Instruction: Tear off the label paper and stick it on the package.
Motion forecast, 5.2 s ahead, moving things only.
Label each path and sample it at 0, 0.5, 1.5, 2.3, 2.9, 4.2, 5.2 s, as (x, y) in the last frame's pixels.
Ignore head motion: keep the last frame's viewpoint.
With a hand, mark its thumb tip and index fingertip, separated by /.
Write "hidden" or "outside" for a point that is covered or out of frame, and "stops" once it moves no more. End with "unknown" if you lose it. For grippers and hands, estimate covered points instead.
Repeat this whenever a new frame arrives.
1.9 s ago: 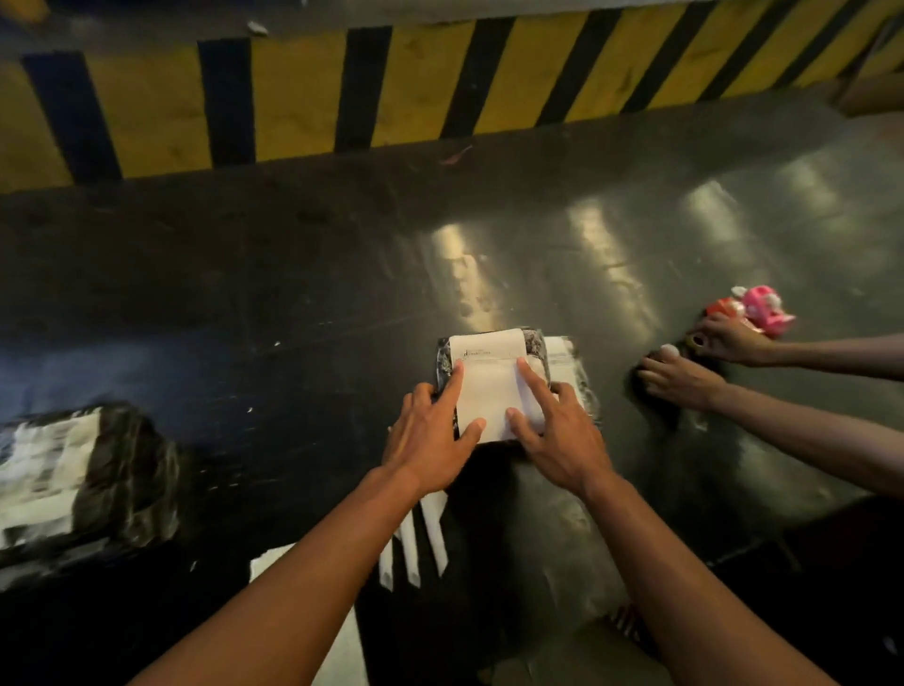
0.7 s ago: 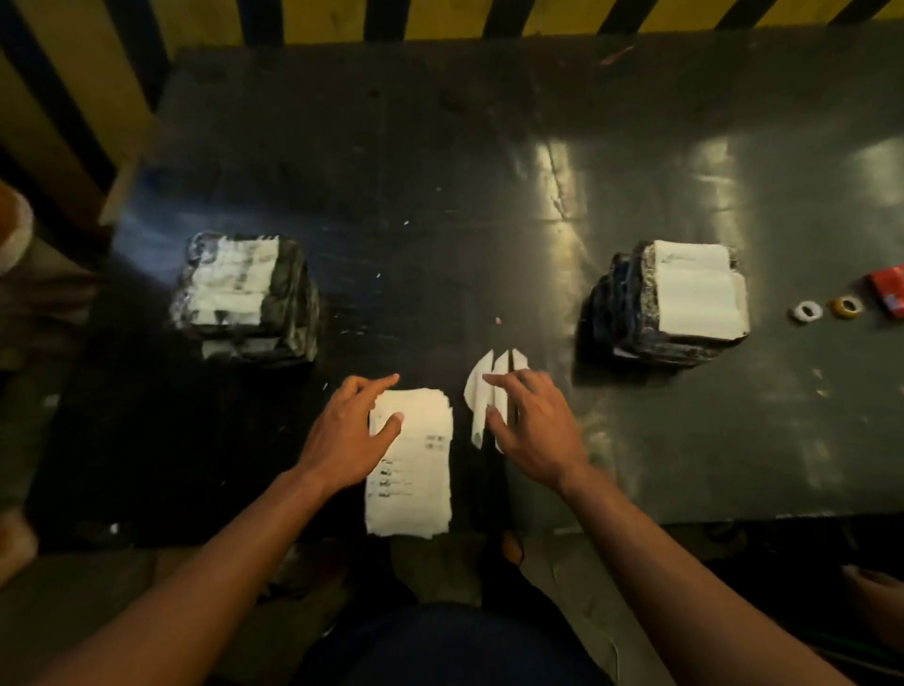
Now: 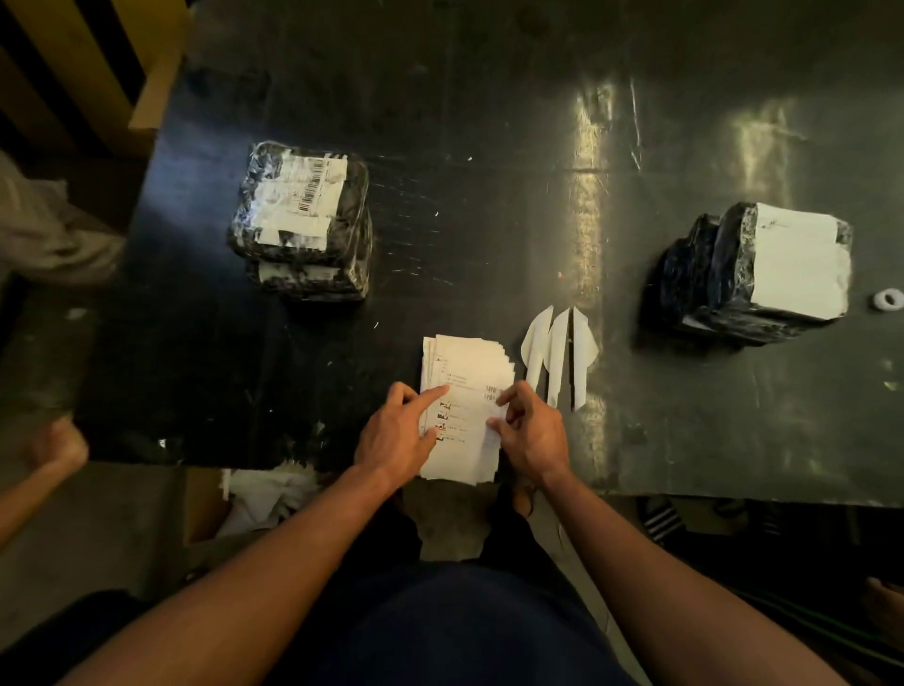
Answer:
printed shipping label with barcodes: (465, 421) (489, 407) (488, 283) (511, 277) (569, 320) (537, 240) (436, 254)
white label backing paper: hidden hidden hidden hidden hidden (582, 284) (577, 265)
left hand: (437, 429)/(440, 380) (438, 423)/(434, 372) (469, 285)/(478, 212) (491, 267)/(488, 201) (581, 245)/(565, 198) (530, 232)/(522, 188) (374, 245)/(358, 211)
right hand: (489, 420)/(500, 404) (510, 406)/(513, 388) (629, 213)/(627, 178) (635, 197)/(645, 176) (588, 223)/(618, 202) (562, 230)/(568, 205) (625, 272)/(657, 233)

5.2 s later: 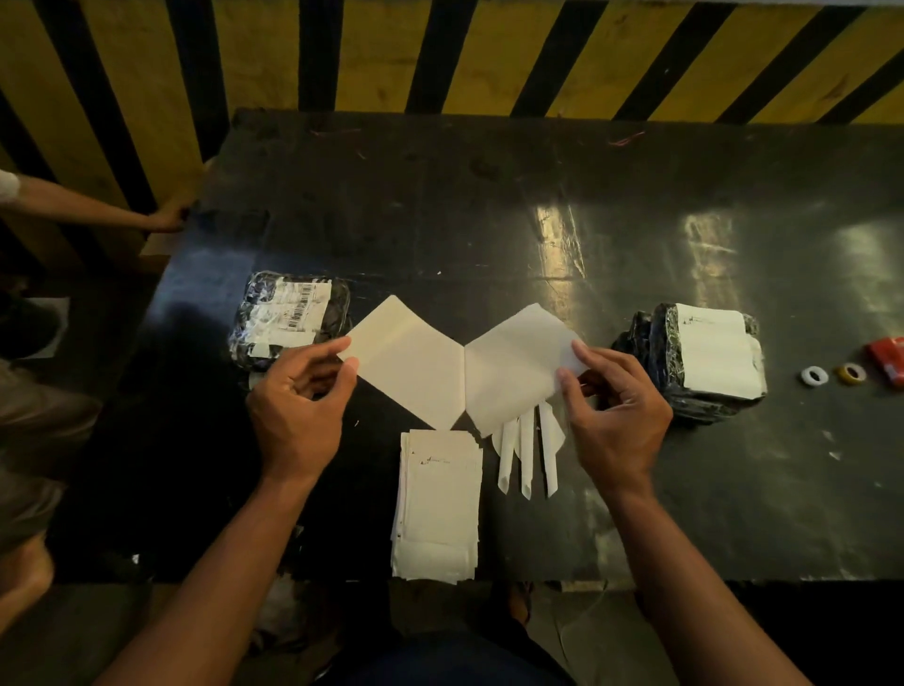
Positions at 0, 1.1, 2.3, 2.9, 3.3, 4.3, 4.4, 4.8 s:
printed shipping label with barcodes: (407, 361) (427, 403) (362, 337) (324, 359) (290, 337) (286, 314) stops
white label backing paper: (520, 368) (531, 436) stops
left hand: (351, 359)/(338, 333) (408, 384)/(404, 361) (315, 337)/(306, 307) (291, 369)/(285, 340) (258, 342)/(257, 310) (261, 317)/(266, 290) stops
right hand: (561, 372)/(580, 340) (523, 446)/(520, 424) (390, 336)/(381, 311) (352, 357)/(354, 339) (321, 336)/(326, 317) (304, 310)/(317, 288) stops

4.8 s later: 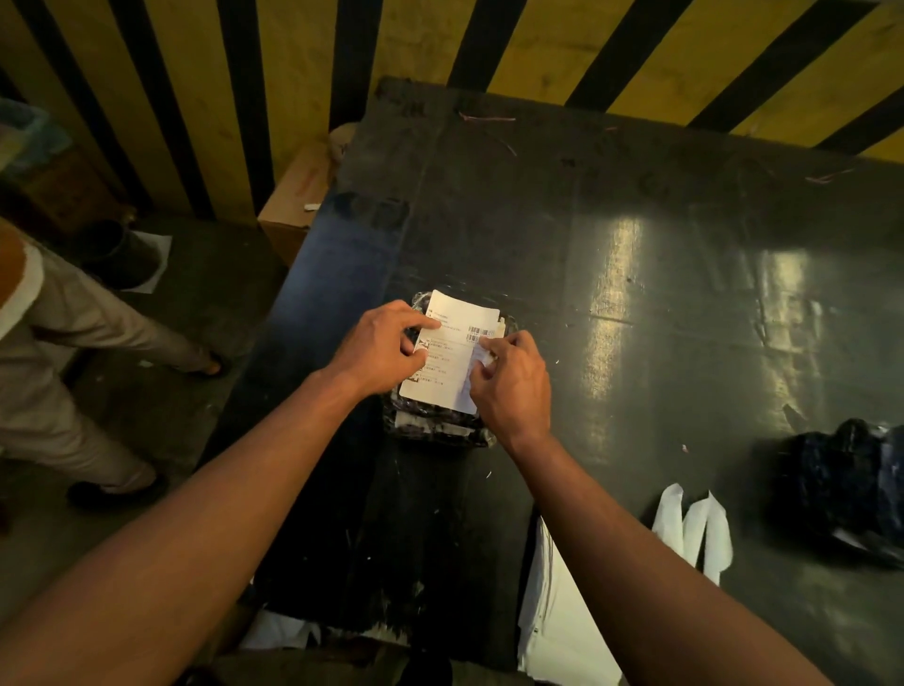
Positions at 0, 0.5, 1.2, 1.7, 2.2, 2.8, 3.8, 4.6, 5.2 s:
left hand: (425, 356)/(435, 321) (415, 369)/(437, 336) (417, 370)/(439, 323) (420, 370)/(441, 325) (425, 376)/(438, 327) (431, 378)/(439, 329) (418, 444)/(426, 390) (428, 410)/(440, 354) (461, 363)/(474, 317)
right hand: (477, 358)/(488, 334) (475, 382)/(467, 343) (474, 370)/(509, 304) (489, 377)/(484, 335) (477, 400)/(465, 360) (476, 440)/(463, 393) (475, 405)/(469, 367) stops

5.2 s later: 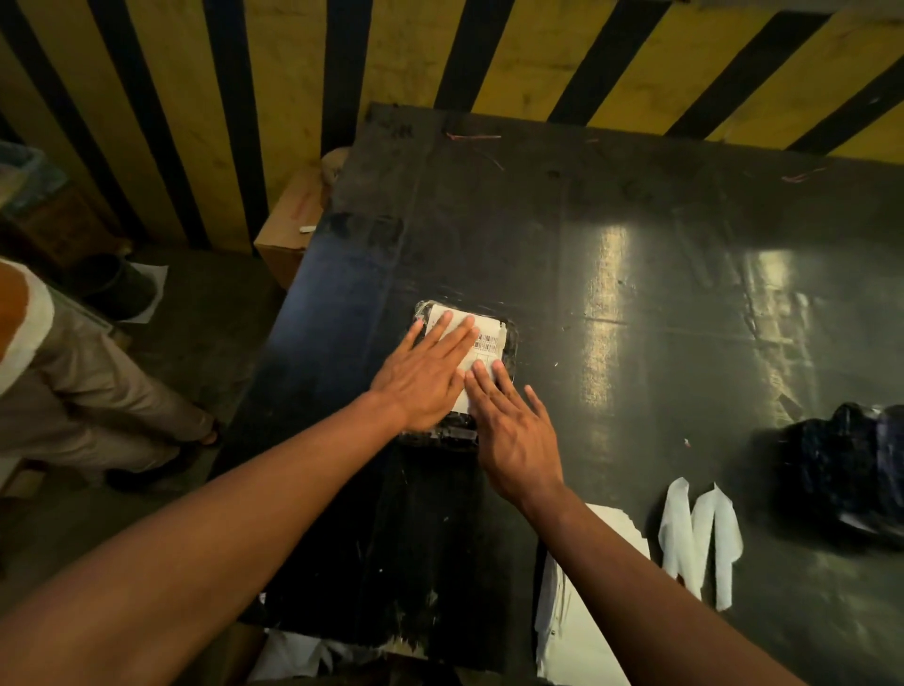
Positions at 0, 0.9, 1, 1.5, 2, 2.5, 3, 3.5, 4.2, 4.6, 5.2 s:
black wrapped package with barcode label: (460, 361) (460, 361) (460, 361) (455, 363) (456, 358) (453, 363) (451, 364) (460, 364) (513, 355) (668, 406) (755, 445)
printed shipping label with barcodes: (463, 356) (463, 356) (463, 356) (455, 357) (458, 351) (454, 356) (454, 356) (463, 362) (518, 353) (678, 406) (763, 444)
left hand: (463, 367)/(473, 322) (421, 361)/(421, 309) (421, 381)/(419, 324) (434, 379)/(410, 324) (436, 366)/(414, 327) (434, 370)/(418, 334) (435, 373)/(414, 326) (441, 395)/(415, 330) (493, 382)/(469, 320) (645, 429)/(629, 371) (727, 477)/(727, 418)
right hand: (481, 407)/(472, 369) (474, 402)/(489, 361) (472, 396)/(500, 352) (470, 381)/(496, 333) (469, 368)/(492, 331) (468, 378)/(491, 340) (468, 389)/(488, 345) (473, 409)/(498, 350) (522, 393)/(553, 332) (672, 439)/(695, 380) (776, 484)/(779, 434)

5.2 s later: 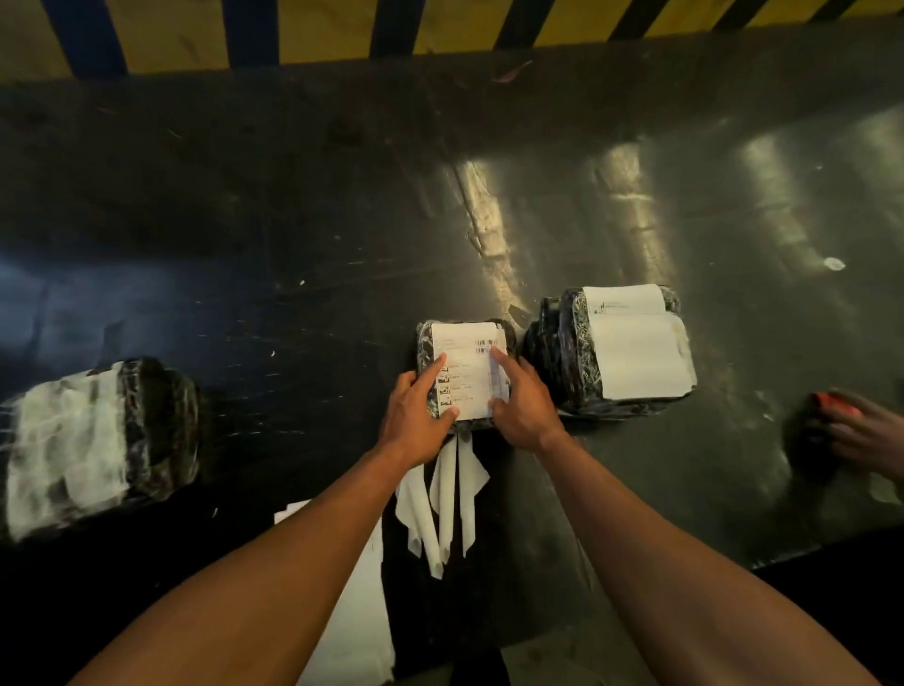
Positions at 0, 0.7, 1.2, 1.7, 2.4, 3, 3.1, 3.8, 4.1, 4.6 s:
black wrapped package with barcode label: (466, 372) (380, 461) stops
printed shipping label with barcodes: (468, 371) (396, 446) stops
mostly blank white label: (343, 594) (343, 594) (338, 591) (365, 590) (287, 600) (138, 661) (139, 658) (233, 666) (252, 657) (238, 574)
left hand: (451, 413)/(441, 353) (274, 580)/(274, 546) (304, 621)/(294, 563) (303, 618)/(298, 559) (228, 591)/(221, 522) outside/(52, 627) outside/(52, 621) (180, 618)/(154, 551) (163, 606)/(148, 553) (114, 562)/(128, 510)
right hand: (498, 402)/(496, 350) (363, 579)/(370, 552) (356, 592)/(370, 575) (374, 583)/(375, 565) (298, 637)/(306, 547) (255, 542)/(241, 500) (252, 543)/(238, 502) (196, 557)/(192, 515) (179, 574)/(184, 537) (216, 532)/(192, 513)

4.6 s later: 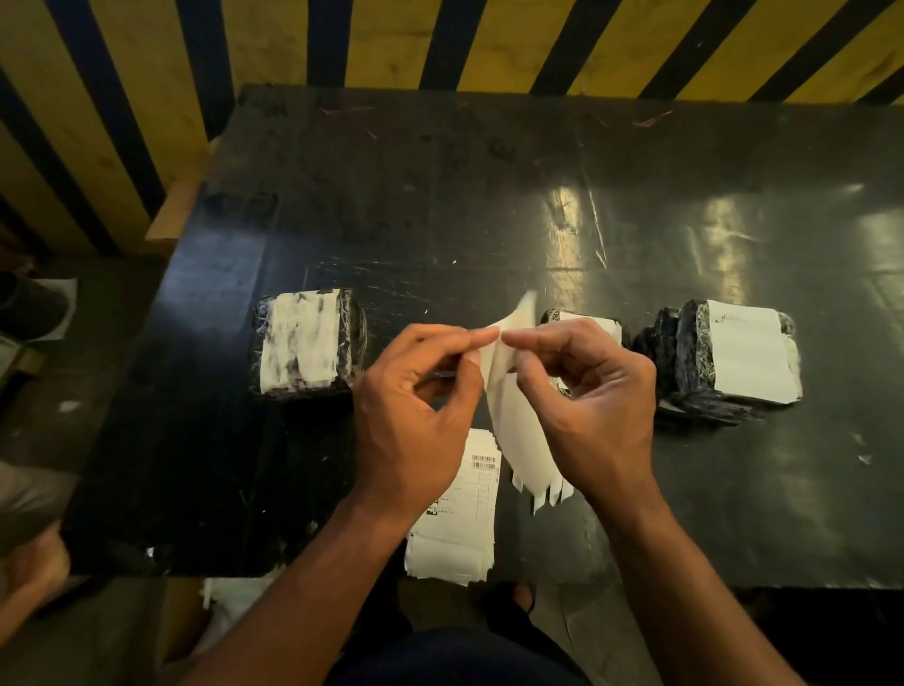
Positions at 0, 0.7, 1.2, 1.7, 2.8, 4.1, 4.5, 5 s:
mostly blank white label: (511, 389) (480, 345) (455, 352) (423, 376) (430, 422) (400, 379) (362, 389) (293, 342)
white label backing paper: hidden (512, 383) (514, 379) (530, 379) (555, 440) (539, 443) stops
left hand: (472, 352)/(480, 328) (460, 358)/(452, 322) (432, 368)/(418, 330) (375, 381)/(363, 349) (422, 416)/(416, 385) (355, 366)/(353, 341) (334, 401)/(332, 373) (272, 355)/(267, 331)
right hand: (517, 355)/(512, 338) (516, 346)/(508, 329) (523, 357)/(530, 331) (579, 375)/(590, 352) (537, 457)/(538, 437) (448, 375)/(444, 349) (405, 388)/(404, 362) (327, 347)/(331, 322)

